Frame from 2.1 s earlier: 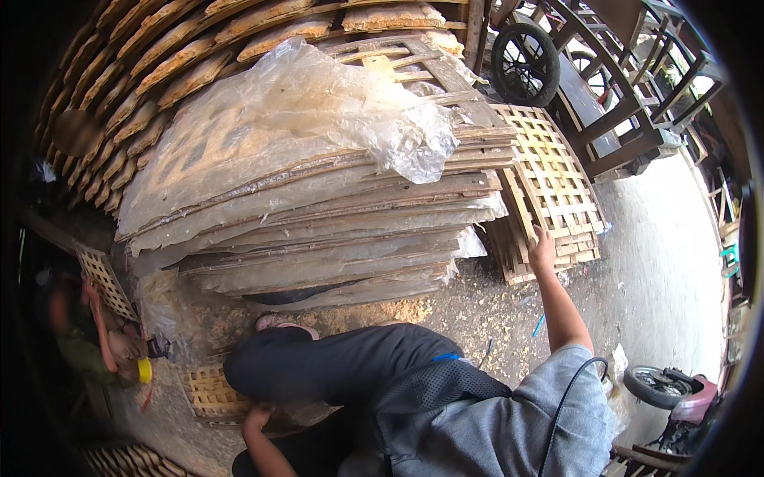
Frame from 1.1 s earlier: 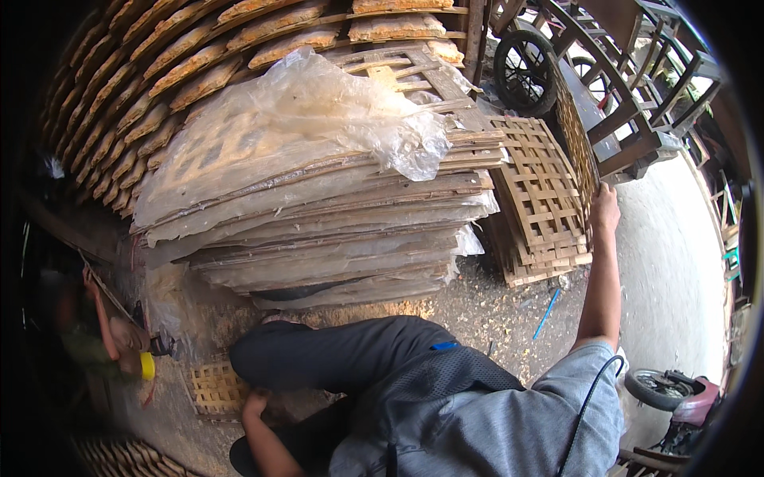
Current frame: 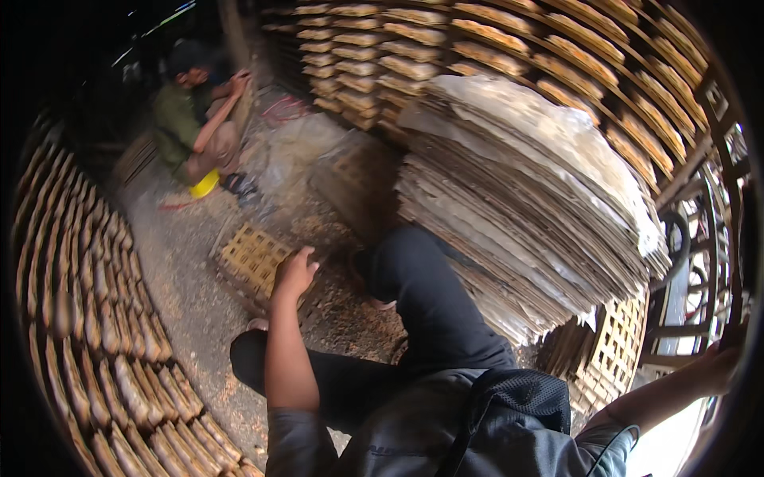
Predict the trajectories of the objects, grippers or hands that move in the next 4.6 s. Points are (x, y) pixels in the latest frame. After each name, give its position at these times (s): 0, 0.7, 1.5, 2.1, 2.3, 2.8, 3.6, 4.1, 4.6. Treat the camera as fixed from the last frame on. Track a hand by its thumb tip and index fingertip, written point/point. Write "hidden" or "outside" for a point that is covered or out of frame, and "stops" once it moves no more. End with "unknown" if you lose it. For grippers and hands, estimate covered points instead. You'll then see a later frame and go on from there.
woven bamboo lattice tray: hidden (194, 218) (248, 336) (230, 332) (222, 330) (213, 312) (225, 244) (262, 285) (277, 308)
translucent plastic sheet: (549, 141) (549, 141) (522, 130) (545, 142) (546, 147) (545, 141) stops
left hand: (316, 268)/(306, 254) (161, 282)/(175, 271) (181, 301)/(190, 293) (182, 301)/(192, 292) (183, 300)/(192, 290) (181, 315)/(187, 296) (203, 337)/(208, 328) (179, 366)/(191, 337) (225, 292)/(197, 272)

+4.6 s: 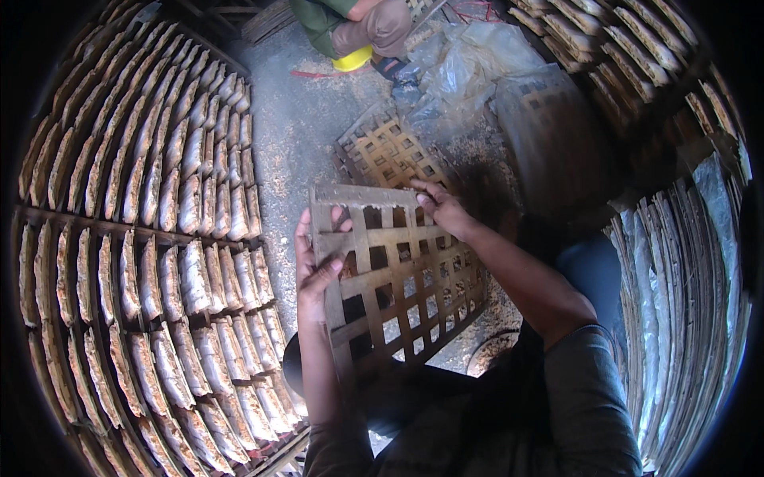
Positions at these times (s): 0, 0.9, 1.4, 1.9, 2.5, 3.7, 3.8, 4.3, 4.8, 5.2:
woven bamboo lattice tray: (403, 277) (395, 286) (391, 287) (396, 277) (410, 263) (389, 273) (398, 283) (411, 267) (413, 255) (415, 253)
left hand: (343, 260)/(310, 207) (328, 288)/(289, 231) (333, 278)/(293, 218) (341, 271)/(301, 209) (361, 240)/(330, 181) (360, 178)/(362, 156) (375, 189)/(356, 161) (377, 184)/(367, 159) (359, 196)/(349, 168) (358, 195)/(352, 168)
right hand: (420, 195)/(417, 185) (441, 220)/(445, 209) (444, 215)/(443, 213) (439, 202)/(439, 210) (458, 204)/(456, 210) (353, 184)/(334, 174) (340, 246)/(316, 230) (295, 180)/(301, 147) (442, 199)/(443, 186) (436, 192)/(437, 178)

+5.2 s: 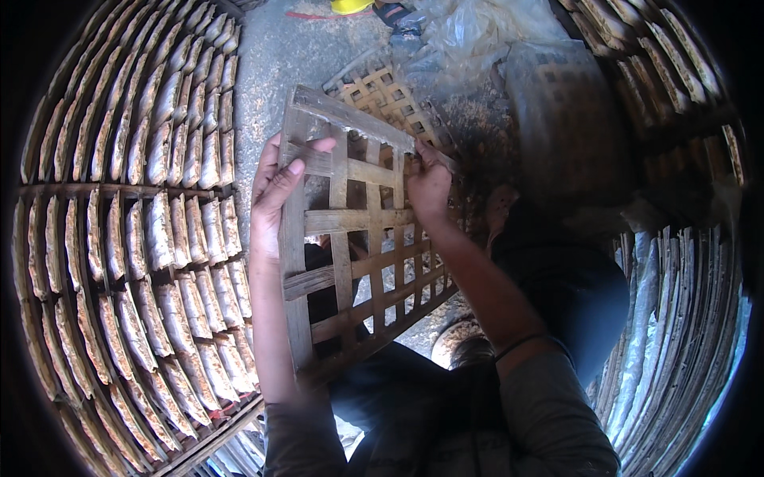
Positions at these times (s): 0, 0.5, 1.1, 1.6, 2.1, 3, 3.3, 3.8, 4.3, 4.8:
left hand: (299, 161)/(300, 125) (296, 160)/(297, 130) (309, 159)/(309, 126) (321, 161)/(322, 127) (311, 160)/(311, 130) (344, 154)/(341, 122) (347, 151)/(344, 120) (341, 150)/(338, 118) (328, 154)/(326, 124) (337, 150)/(336, 120)
right hand: (415, 156)/(419, 140) (401, 165)/(397, 149) (394, 159)/(396, 149) (392, 132)/(394, 143) (398, 160)/(405, 158) (391, 135)/(399, 131) (418, 118)/(424, 125) (369, 118)/(381, 94) (390, 137)/(382, 105) (380, 142)/(406, 138)

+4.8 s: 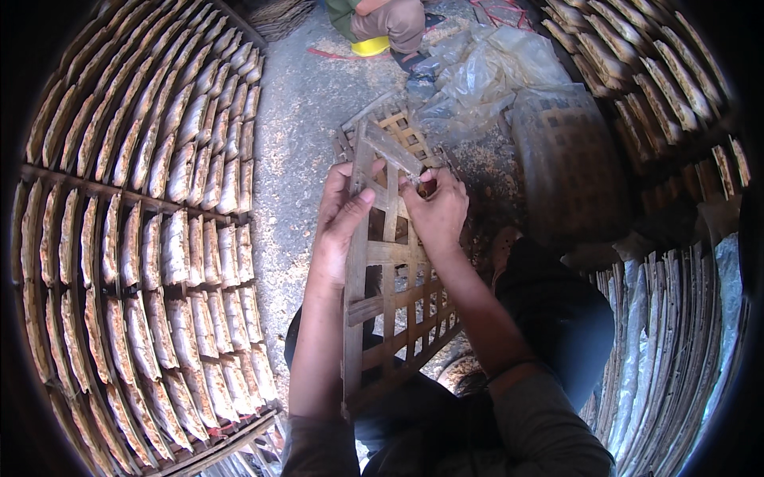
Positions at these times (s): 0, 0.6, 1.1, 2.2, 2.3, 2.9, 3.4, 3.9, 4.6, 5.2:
woven bamboo lattice tray: (401, 262) (407, 262) (409, 261) (401, 266) (398, 266) (396, 262) (405, 260) (402, 261) (393, 255) (385, 258)
left hand: (372, 190)/(370, 164) (379, 192)/(375, 164) (377, 190)/(375, 163) (365, 193)/(363, 168) (356, 196)/(357, 170) (360, 191)/(361, 167) (379, 183)/(379, 162) (356, 182)/(358, 160) (321, 189)/(326, 168) (302, 195)/(310, 179)
right hand: (402, 184)/(424, 182) (410, 180)/(429, 175) (415, 178)/(420, 181) (408, 184)/(411, 162) (409, 190)/(411, 165) (417, 193)/(430, 198) (431, 192)/(437, 186) (459, 195)/(463, 200) (428, 208)/(430, 203) (444, 216)/(445, 219)

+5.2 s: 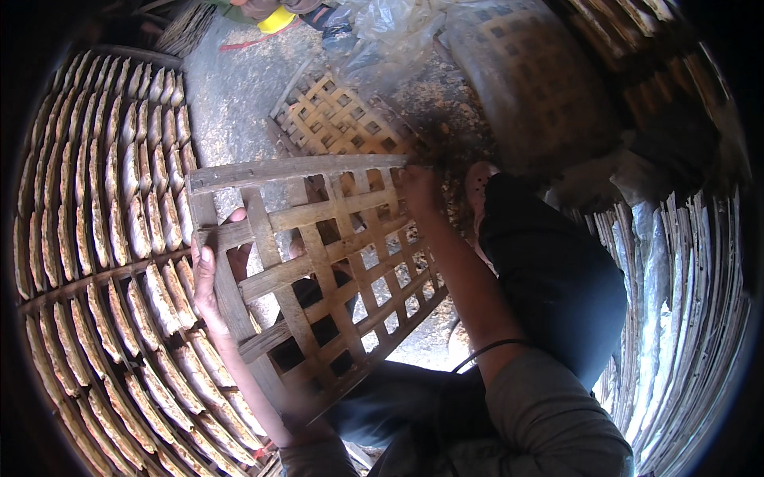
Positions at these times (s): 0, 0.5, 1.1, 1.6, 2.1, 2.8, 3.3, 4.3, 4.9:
woven bamboo lattice tray: (334, 253) (334, 258) (345, 257) (344, 258) (343, 258) (337, 263) (334, 264) (327, 270) (332, 265)
left hand: (195, 247)/(207, 216) (200, 236)/(212, 203) (201, 231)/(218, 211) (209, 223)/(223, 199) (210, 218)/(225, 200) (202, 226)/(217, 207) stops
right hand: (399, 173)/(402, 175) (399, 174)/(400, 176) (447, 280)/(451, 278) (444, 296)/(437, 290) (441, 296)/(438, 291) (441, 287)/(432, 284) (439, 296)/(433, 295) (394, 320)/(402, 297) (419, 299)/(414, 295)

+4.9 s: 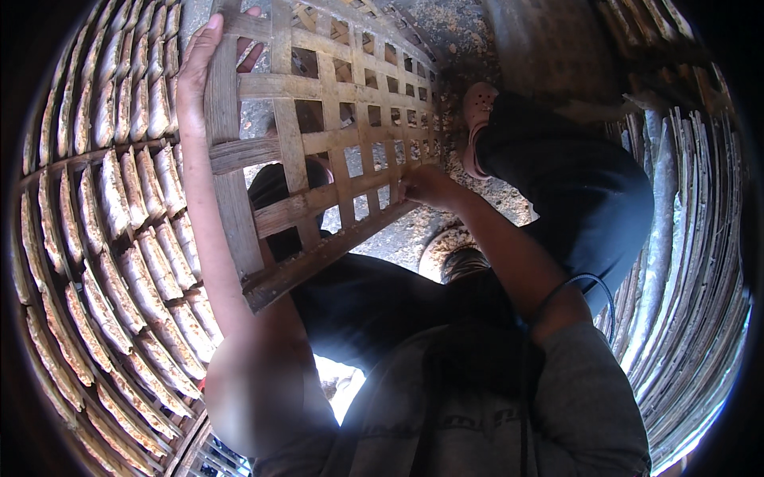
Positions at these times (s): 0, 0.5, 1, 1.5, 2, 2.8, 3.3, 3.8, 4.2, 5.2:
right hand: (405, 196)/(399, 192) (403, 201)/(403, 199) (404, 197)/(404, 197) (405, 204)/(416, 203) (377, 220)/(381, 215) (359, 217)/(359, 211) (348, 234)/(357, 228) (357, 218)/(357, 214) (337, 232)/(337, 223) (351, 221)/(354, 216)

